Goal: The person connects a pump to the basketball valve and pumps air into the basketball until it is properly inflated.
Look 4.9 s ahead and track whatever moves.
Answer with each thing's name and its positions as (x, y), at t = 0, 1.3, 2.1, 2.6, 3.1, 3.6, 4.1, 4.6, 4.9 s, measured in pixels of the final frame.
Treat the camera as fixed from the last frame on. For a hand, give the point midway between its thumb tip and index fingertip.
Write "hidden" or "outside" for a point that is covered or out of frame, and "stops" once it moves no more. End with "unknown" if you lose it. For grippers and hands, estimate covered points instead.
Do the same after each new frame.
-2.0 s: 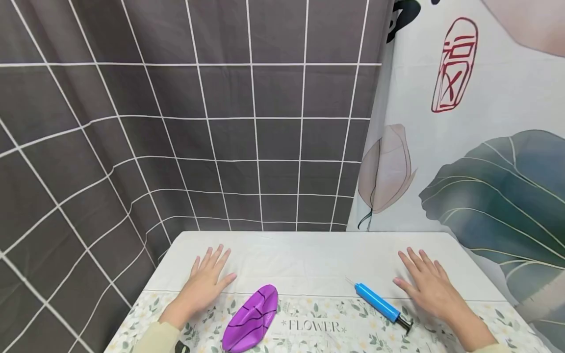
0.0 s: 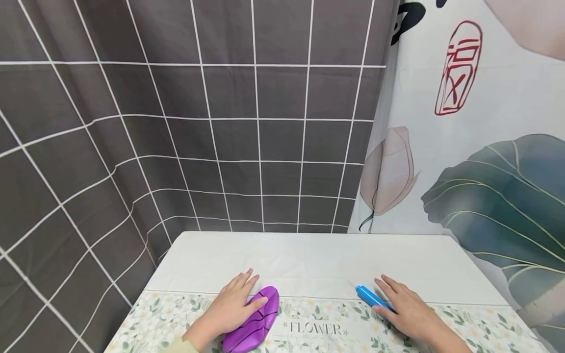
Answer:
purple mini basketball: (253, 322) (258, 320) (268, 300) (268, 296) (263, 296) (263, 297) (266, 299) (269, 303) (269, 303)
blue hand pump with black plunger: (380, 306) (377, 305) (373, 294) (366, 290) (358, 292) (350, 294) (344, 293) (340, 291) (340, 290)
left hand: (264, 288) (273, 300) (282, 288) (281, 287) (288, 294) (289, 294) (296, 298) (299, 302) (299, 301)
right hand: (377, 296) (373, 303) (370, 292) (365, 290) (353, 290) (348, 294) (341, 292) stops

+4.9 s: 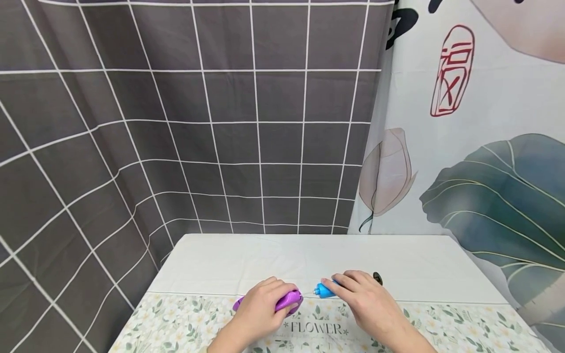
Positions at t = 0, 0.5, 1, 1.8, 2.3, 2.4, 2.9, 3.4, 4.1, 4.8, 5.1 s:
purple mini basketball: (269, 302) (265, 302) (263, 301) (261, 299) (263, 299) (263, 299) (261, 298) (258, 301) stops
blue hand pump with black plunger: (339, 288) (337, 289) (334, 291) (331, 293) (329, 294) (329, 294) (327, 295) (321, 292) (319, 294) stops
left hand: (299, 300) (298, 303) (299, 303) (299, 301) (301, 302) (301, 302) (297, 302) (293, 304) (290, 305) (286, 302) (286, 300)
right hand: (336, 288) (338, 293) (333, 294) (328, 297) (328, 300) (328, 300) (326, 297) (327, 292) (342, 285) stops

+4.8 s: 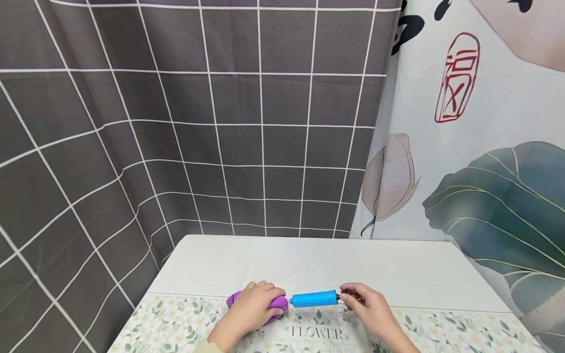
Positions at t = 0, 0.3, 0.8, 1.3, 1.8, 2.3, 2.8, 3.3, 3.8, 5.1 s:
purple mini basketball: (259, 304) (258, 305) (255, 306) (253, 314) stops
left hand: (287, 306) (287, 303) (293, 305) (314, 300) (326, 301) (328, 297) (327, 299) stops
right hand: (345, 294) (344, 292) (343, 291) (342, 290) (343, 291) (343, 291) (354, 291) (383, 285) (360, 289) (370, 294)

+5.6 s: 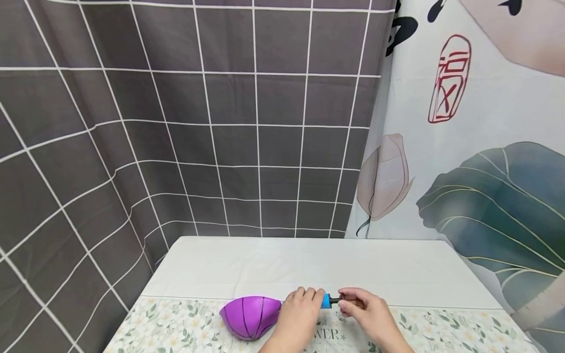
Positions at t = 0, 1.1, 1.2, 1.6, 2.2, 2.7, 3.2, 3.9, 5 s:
right hand: (344, 298) (342, 299) (339, 300) (355, 298) (373, 294) (339, 299) (358, 296) (370, 295) (365, 297)

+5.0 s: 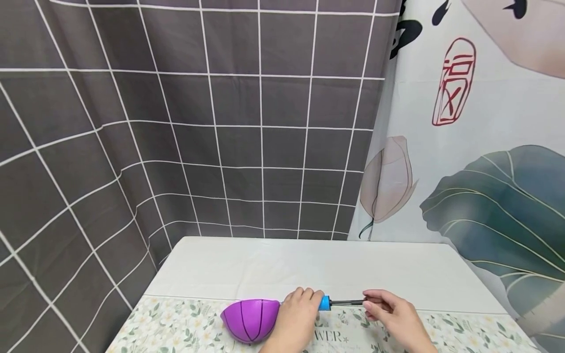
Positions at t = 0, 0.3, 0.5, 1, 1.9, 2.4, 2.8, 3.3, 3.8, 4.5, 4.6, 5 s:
right hand: (367, 299) (382, 301) (373, 301) (341, 304) (378, 300) (345, 305) (352, 304) (382, 300) (353, 302) (362, 306) (370, 304) (375, 303)

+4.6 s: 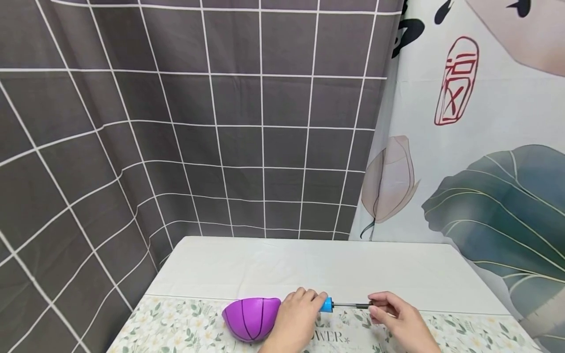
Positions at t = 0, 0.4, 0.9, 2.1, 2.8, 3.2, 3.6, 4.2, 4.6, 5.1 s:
right hand: (372, 304) (376, 303) (341, 307) (360, 302) (363, 301) (381, 298) (352, 300) (368, 298) (382, 299) (344, 301)

